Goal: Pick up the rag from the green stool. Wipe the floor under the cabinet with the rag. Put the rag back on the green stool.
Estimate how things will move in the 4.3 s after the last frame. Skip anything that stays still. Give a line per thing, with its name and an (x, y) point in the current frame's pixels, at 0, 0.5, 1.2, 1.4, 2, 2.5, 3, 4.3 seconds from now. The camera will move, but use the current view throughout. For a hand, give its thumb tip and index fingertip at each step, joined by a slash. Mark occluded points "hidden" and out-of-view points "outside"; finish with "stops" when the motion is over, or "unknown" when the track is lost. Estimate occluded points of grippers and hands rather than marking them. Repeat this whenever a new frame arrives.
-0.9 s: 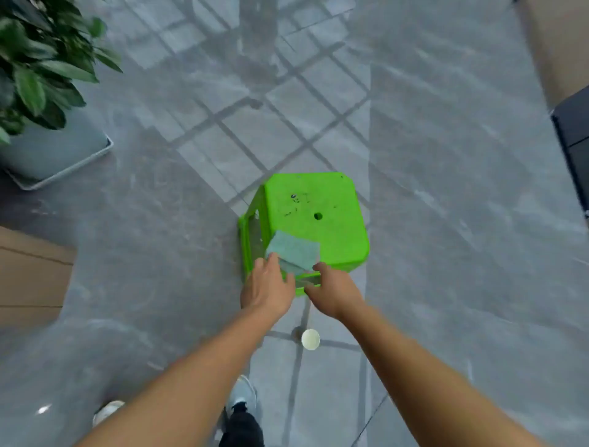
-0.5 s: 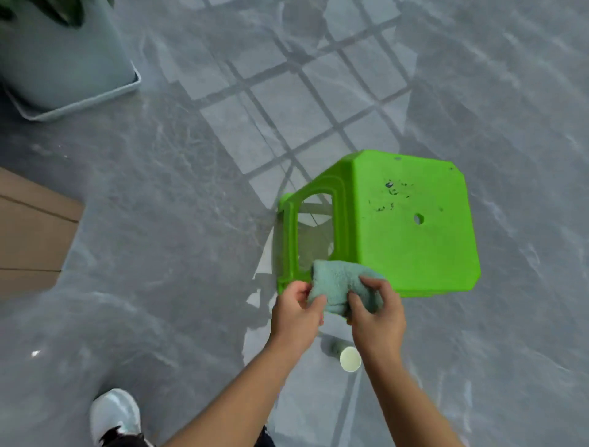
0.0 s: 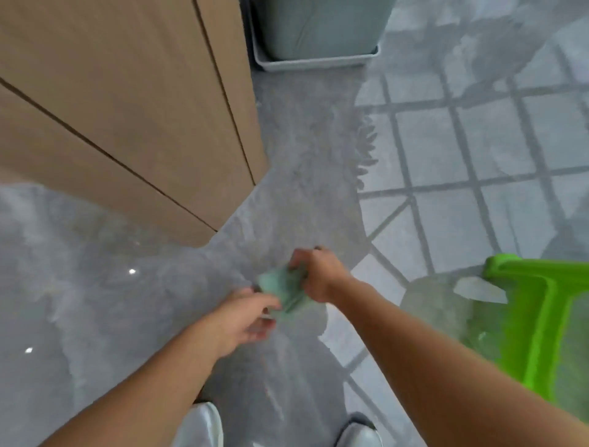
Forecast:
light green rag: (282, 289) (269, 206) (233, 248) (251, 224) (202, 263) (168, 251) (140, 237) (398, 264)
left hand: (281, 309)/(280, 305) (207, 292)/(172, 283) (206, 290)/(171, 279) (206, 290)/(170, 279) (191, 299)/(152, 295) (189, 299)/(155, 293) (183, 302)/(154, 293) (401, 255)/(399, 257)
right hand: (308, 279)/(293, 264) (251, 224)/(258, 194) (233, 278)/(216, 254) (261, 248)/(240, 231) (209, 295)/(190, 277) (172, 281)/(155, 258) (139, 265)/(125, 242) (403, 274)/(413, 241)

